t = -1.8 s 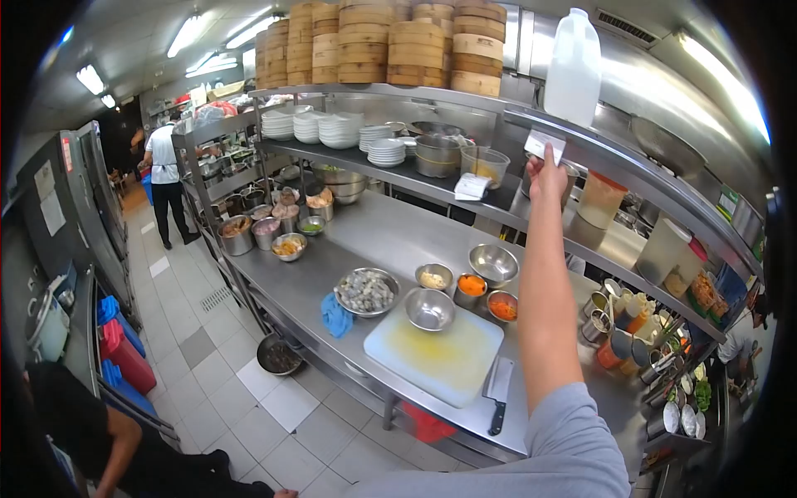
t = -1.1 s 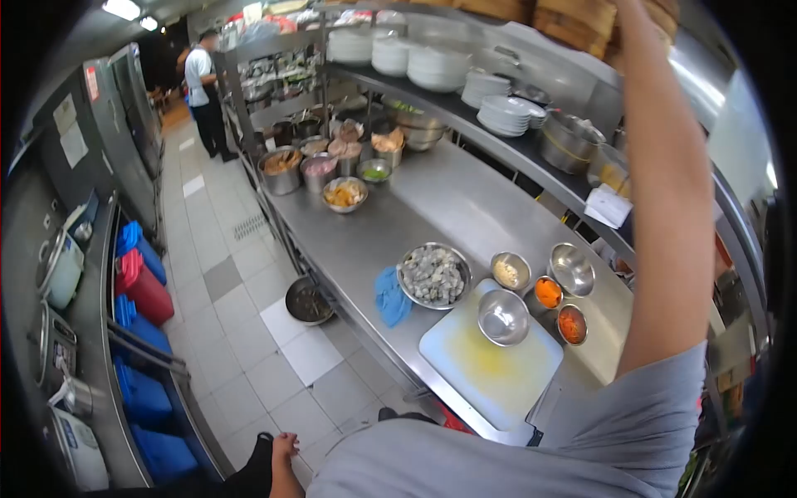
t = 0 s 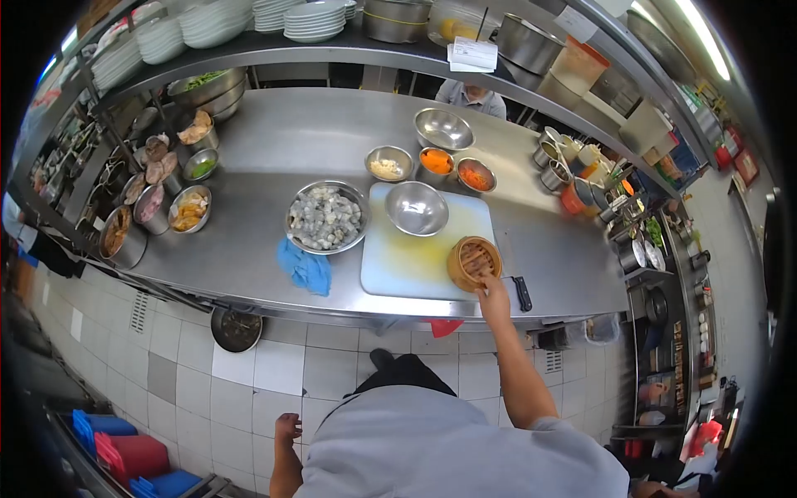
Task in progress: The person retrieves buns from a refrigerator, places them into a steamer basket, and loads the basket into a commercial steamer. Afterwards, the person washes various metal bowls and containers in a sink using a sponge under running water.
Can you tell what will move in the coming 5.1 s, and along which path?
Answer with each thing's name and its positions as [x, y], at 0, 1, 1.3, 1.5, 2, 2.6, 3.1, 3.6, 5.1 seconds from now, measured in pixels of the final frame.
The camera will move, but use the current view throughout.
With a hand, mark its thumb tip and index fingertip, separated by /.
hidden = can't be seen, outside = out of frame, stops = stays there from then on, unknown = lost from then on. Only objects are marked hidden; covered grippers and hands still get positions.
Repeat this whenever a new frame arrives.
left hand: [297, 415]/[297, 414] [226, 435]/[234, 439] [220, 443]/[223, 443] [178, 438]/[180, 439] [97, 378]/[101, 383] [33, 344]/[34, 344] unknown
right hand: [478, 289]/[485, 277] [129, 345]/[129, 346] [100, 354]/[101, 354] [112, 340]/[115, 338] [111, 305]/[113, 304] [57, 271]/[58, 272] [54, 267]/[55, 266] [32, 276]/[33, 276] unknown

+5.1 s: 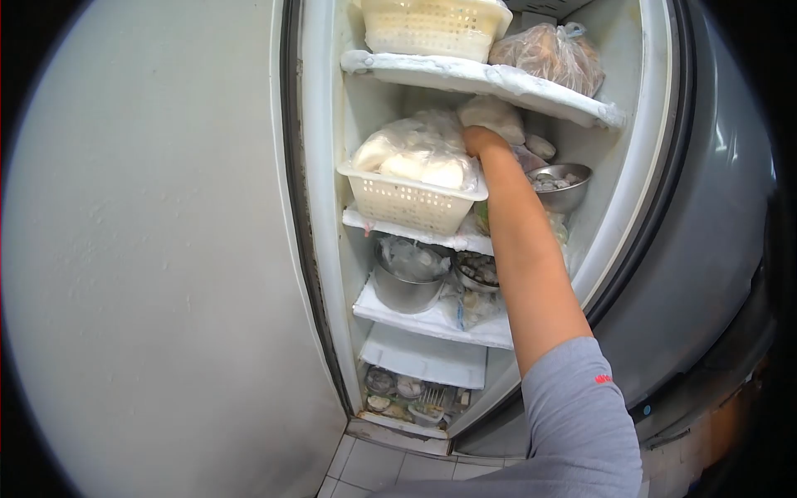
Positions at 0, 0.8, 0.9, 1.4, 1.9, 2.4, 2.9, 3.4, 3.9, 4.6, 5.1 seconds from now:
gray refrigerator door: [162, 249] [151, 355] [191, 354] [513, 305] [415, 294] [415, 294] hidden hidden hidden hidden hidden
clear plastic bag: hidden [525, 219] [572, 308] [570, 460] [433, 471] [220, 457] [122, 372] [102, 328] [92, 303] [54, 297] [36, 298]
left hand: [127, 425]/[125, 401] outside outside [597, 405]/[587, 377] [451, 482]/[442, 442] [211, 458]/[208, 450] [107, 378]/[117, 371] [98, 333]/[106, 332] [88, 309]/[95, 307] [49, 303]/[53, 301] [35, 295]/[32, 300]
right hand: [473, 154]/[466, 140] [555, 225]/[550, 205] [593, 308]/[592, 289] [568, 457]/[562, 454] [435, 466]/[427, 464] [227, 449]/[230, 447] [132, 338]/[130, 336] [101, 323]/[98, 314] [93, 296]/[93, 295] [74, 276]/[75, 277] [56, 279]/[56, 279]

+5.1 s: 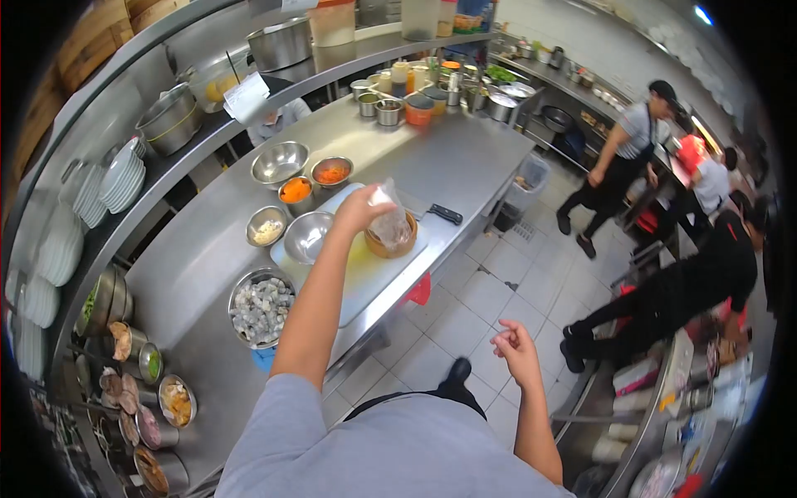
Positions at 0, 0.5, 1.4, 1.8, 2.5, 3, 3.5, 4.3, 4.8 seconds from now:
clear plastic bag: [389, 214] [395, 213] [383, 194] [410, 200] [416, 220] [422, 217] [409, 222] [439, 202] [459, 186]
left hand: [392, 206]/[377, 188] [396, 198]/[382, 205] [407, 210]/[377, 198] [387, 232]/[379, 211] [400, 225]/[392, 202] [393, 223]/[388, 199] [382, 227]/[381, 204] [376, 128]/[365, 116] [298, 9]/[286, 17]
right hand: [497, 338]/[500, 323] [401, 219]/[391, 191] [371, 182]/[371, 185] [409, 209]/[399, 200] [413, 236]/[408, 214] [413, 231]/[408, 210] [409, 230]/[401, 216] [425, 197]/[425, 198] [449, 189]/[449, 190]

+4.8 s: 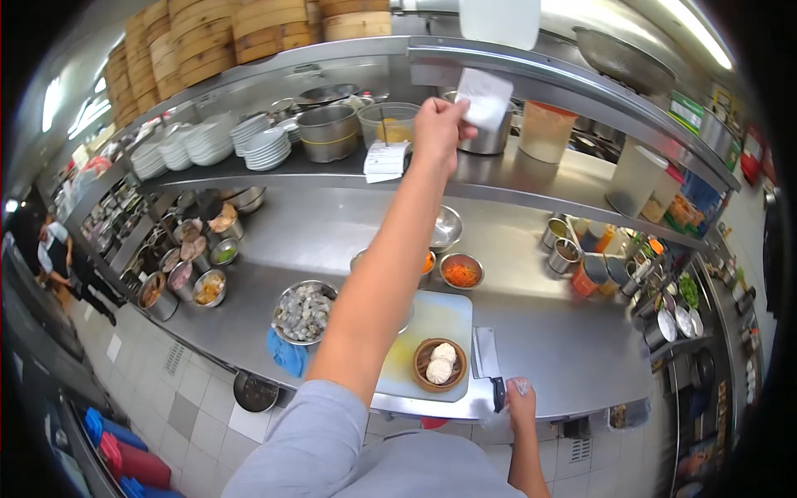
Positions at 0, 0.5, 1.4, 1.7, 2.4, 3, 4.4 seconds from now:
white paper order ticket: [483, 97] [392, 105] [390, 111] [395, 146] hidden hidden hidden
small bamboo steamer basket: [440, 365] [440, 365] [440, 365] [440, 364] [581, 446] [637, 491] [723, 376]
clear plastic bag: [519, 390] [493, 406] [478, 377] [462, 370] [591, 464] outside hidden
white bun: [443, 355] [443, 355] [443, 355] [445, 354] [590, 438] [643, 487] [723, 373]
white bun: [438, 371] [438, 371] [438, 371] [439, 371] [576, 455] [631, 497] [722, 382]
left hand: [461, 100]/[448, 103] [362, 106]/[374, 95] [385, 105]/[384, 107] [393, 149]/[383, 140] [579, 428]/[586, 403] [635, 481]/[635, 480] [722, 372]/[717, 370]
right hand: [508, 384]/[508, 385] [497, 380]/[497, 382] [467, 375]/[478, 366] [455, 372]/[468, 365] [587, 462]/[594, 453] outside [700, 424]/[697, 427]

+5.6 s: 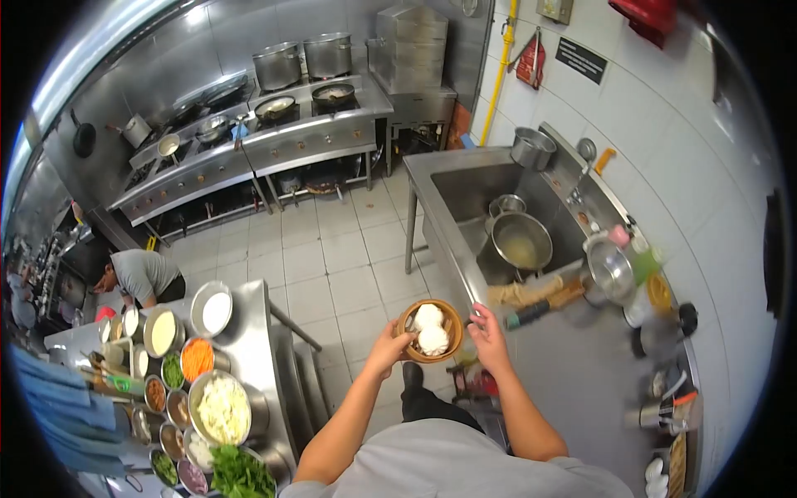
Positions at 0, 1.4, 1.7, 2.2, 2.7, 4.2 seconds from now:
small bamboo steamer basket: [430, 330] [380, 102] [385, 85] [382, 75] [386, 75] [391, 76]
white bun: [428, 317] [380, 99] [384, 83] [380, 73] [385, 73] [389, 74]
white bun: [433, 340] [380, 105] [385, 87] [382, 77] [387, 76] [393, 77]
bamboo basket of dumplings: hidden hidden hidden hidden [403, 59] [418, 74]
left hand: [413, 334]/[405, 320] [370, 100]/[372, 103] [377, 83]/[377, 86] [374, 74]/[374, 77] [379, 75]/[379, 78] [386, 75]/[385, 79]
right hand: [471, 327]/[476, 307] [450, 95]/[451, 99] [416, 79]/[420, 75] [414, 70]/[416, 71] [426, 79]/[428, 80] [430, 76]/[428, 77]

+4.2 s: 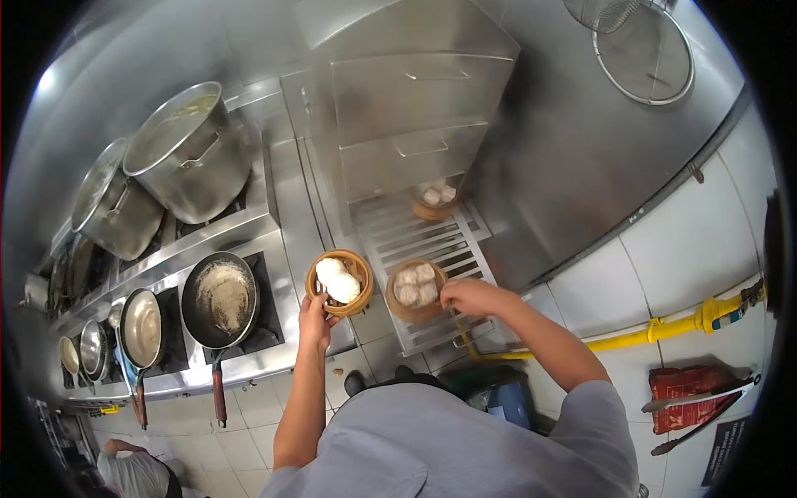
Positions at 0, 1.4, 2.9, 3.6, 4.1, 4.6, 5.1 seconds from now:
small bamboo steamer basket: [339, 283] [399, 231] hidden hidden hidden hidden hidden
white bun: [331, 271] [394, 221] hidden hidden hidden hidden hidden
white bun: [344, 288] [405, 235] hidden hidden hidden hidden hidden
steel steamer drawer: [448, 334] [448, 334] [412, 207] [397, 206] stops
steel steamer drawer: [415, 158] [415, 158] [415, 158] [426, 171] [474, 248] [409, 155] [405, 158]
bamboo basket of dumplings: [416, 290] [428, 310] hidden hidden hidden hidden hidden
bamboo basket of dumplings: [436, 199] [462, 264] hidden hidden hidden hidden hidden
left hand: [324, 296]/[323, 289] [385, 241]/[374, 242] [331, 298]/[334, 293] [325, 295]/[329, 288] [329, 294]/[335, 290] [325, 317]/[331, 312] [335, 316]/[341, 311]
right hand: [452, 297]/[446, 298] [487, 262]/[485, 250] [413, 206]/[406, 214] [460, 172]/[451, 172] [506, 249]/[495, 249] [436, 146]/[429, 149] [408, 85]/[421, 78]

